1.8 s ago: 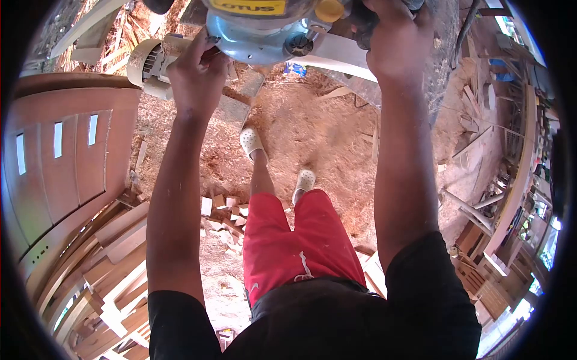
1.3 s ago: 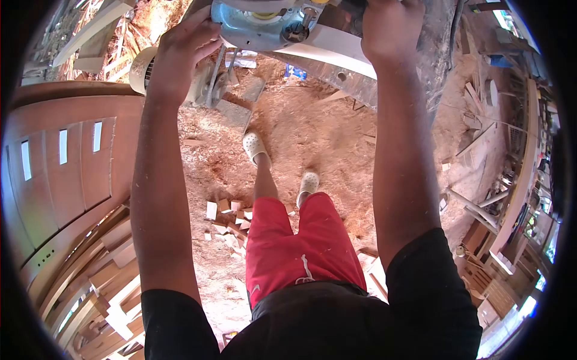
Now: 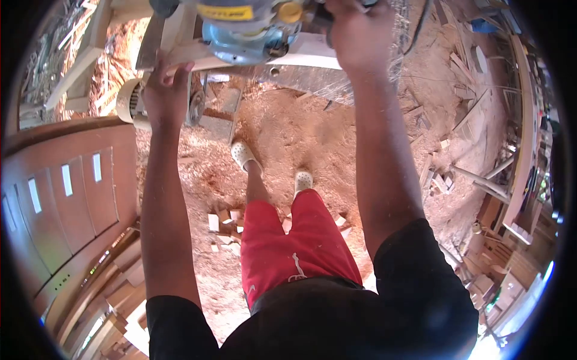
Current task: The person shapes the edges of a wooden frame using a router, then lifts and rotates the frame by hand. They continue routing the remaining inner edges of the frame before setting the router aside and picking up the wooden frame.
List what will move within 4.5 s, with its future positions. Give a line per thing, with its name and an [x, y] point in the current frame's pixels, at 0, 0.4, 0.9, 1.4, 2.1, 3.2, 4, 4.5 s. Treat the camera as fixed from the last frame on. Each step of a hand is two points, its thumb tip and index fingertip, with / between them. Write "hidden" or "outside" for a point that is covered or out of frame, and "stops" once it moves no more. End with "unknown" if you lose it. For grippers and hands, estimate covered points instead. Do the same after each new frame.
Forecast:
blue and grey Lotus router: [251, 22] outside [342, 1] [353, 15] [357, 17] [364, 39] [360, 50] [363, 44]
L-shaped pale wooden frame: [200, 56] [205, 53] [214, 51] [230, 54] [207, 47] stops
left hand: [192, 65]/[164, 53] [190, 64]/[162, 52] [193, 65]/[163, 54] [192, 66]/[163, 56] [236, 39]/[204, 13] outside outside outside
right hand: [336, 1]/outside [362, 9]/[365, 3] [394, 20]/[394, 20] [418, 37]/[417, 38] [425, 46]/[421, 43] [431, 66]/[428, 63] [431, 74]/[430, 73] [437, 70]/[438, 73]

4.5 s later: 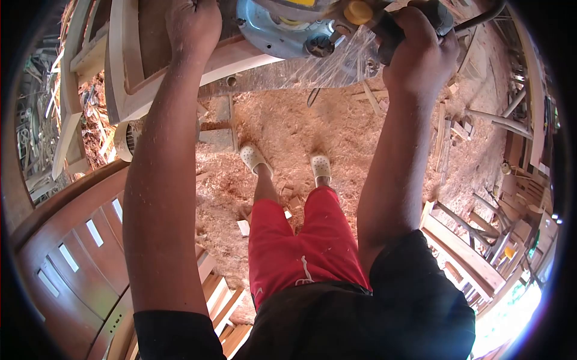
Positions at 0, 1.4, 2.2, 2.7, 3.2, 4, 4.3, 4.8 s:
blue and grey Lotus router: [302, 16] [313, 15] [272, 7] [269, 6] [229, 15] [156, 52] [134, 68] [122, 82]
L-shaped pale wooden frame: [140, 97] [140, 97] [140, 97] [160, 89] [153, 93] [139, 101] [132, 108] [205, 74]
left hand: outside outside outside [121, 102]/[123, 103] [121, 104]/[125, 100] [116, 111]/[123, 110] [111, 119]/[124, 113] [112, 119]/[123, 112]
right hand: [409, 14]/[412, 17] [413, 23]/[412, 22] [376, 9]/[374, 9] [366, 4]/[365, 3] [328, 1]/outside [230, 10]/[231, 8] [192, 23]/[193, 20] [158, 36]/[157, 31]

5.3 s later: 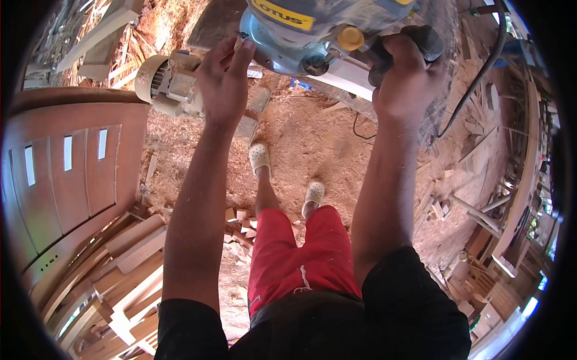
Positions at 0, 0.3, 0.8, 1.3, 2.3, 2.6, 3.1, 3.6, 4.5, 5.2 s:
blue and grey Lotus router: [308, 22] [302, 22] [293, 21] [289, 22] outside [295, 14] outside outside outside outside
left hand: [248, 43]/[242, 40] [241, 43]/[243, 45] [233, 43]/[238, 43] [233, 43]/[237, 43] [224, 19]/[227, 19] [228, 20]/[228, 26] outside/[235, 6] outside outside outside
right hand: [396, 38]/[395, 31] [390, 33]/[390, 25] [378, 27]/[380, 21] [377, 26]/[377, 20] [371, 10]/[387, 16] [377, 26]/[387, 21] [362, 22]/[390, 7] outside outside outside

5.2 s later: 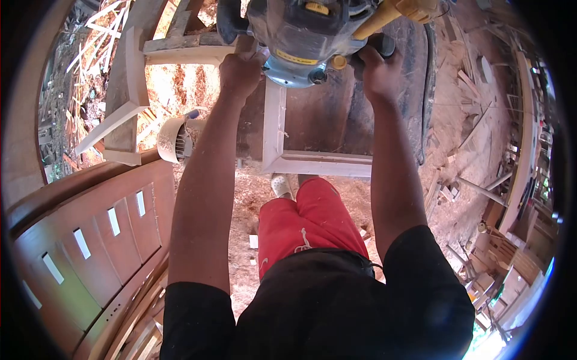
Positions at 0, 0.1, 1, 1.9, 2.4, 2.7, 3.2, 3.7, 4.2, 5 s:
blue and grey Lotus router: [307, 31] [305, 42] [316, 131] [311, 27] [307, 35] [323, 17] outside outside outside [302, 4]
L-shaped pale wooden frame: [274, 121] [274, 121] [274, 121] [274, 121] [274, 121] [274, 121] [274, 121] [274, 121] [278, 45] [267, 114]
left hand: [259, 59]/[261, 62] [257, 70]/[259, 72] [249, 133]/[250, 135] [264, 46]/[261, 57] [266, 30]/[259, 38] [264, 25]/[260, 30] [261, 7]/outside outside [287, 68]/[268, 53] [261, 68]/[255, 67]
right hand: [364, 50]/[364, 48] [363, 59]/[362, 57] [351, 139]/[361, 121] [364, 33]/[363, 31] [360, 12]/[361, 13] [362, 17]/[361, 1] outside outside outside [361, 14]/[359, 16]

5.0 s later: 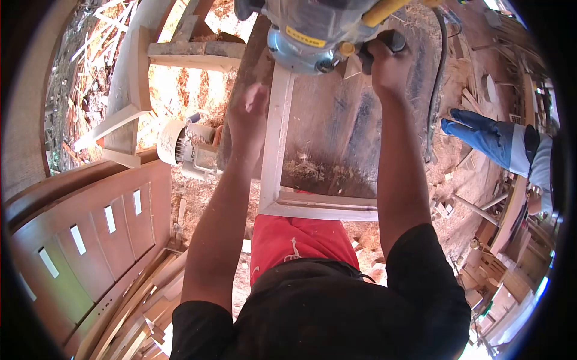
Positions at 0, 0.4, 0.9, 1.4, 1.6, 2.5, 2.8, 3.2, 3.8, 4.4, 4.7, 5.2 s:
blue and grey Lotus router: [314, 25] [336, 108] [308, 190] [319, 160] [321, 152] [327, 65] [337, 53] [343, 18] outside outside outside outside
left hand: [266, 90]/[259, 86] [262, 110]/[263, 106] [267, 162]/[255, 147] [264, 135]/[254, 122] [261, 126]/[255, 119] [269, 65]/[266, 66] [273, 52]/[271, 54] [269, 29]/[267, 19] [266, 21]/[267, 12] [268, 14]/[268, 2] [272, 9]/outside [272, 2]/[273, 1]
right hand: [374, 42]/[372, 43] [376, 132]/[377, 124] [370, 174]/[374, 164] [369, 141]/[373, 130] [369, 129]/[372, 117] [378, 66]/[384, 58] [379, 48]/[382, 41] [374, 27]/[379, 19] [381, 14]/[384, 7] [378, 3]/outside outside outside

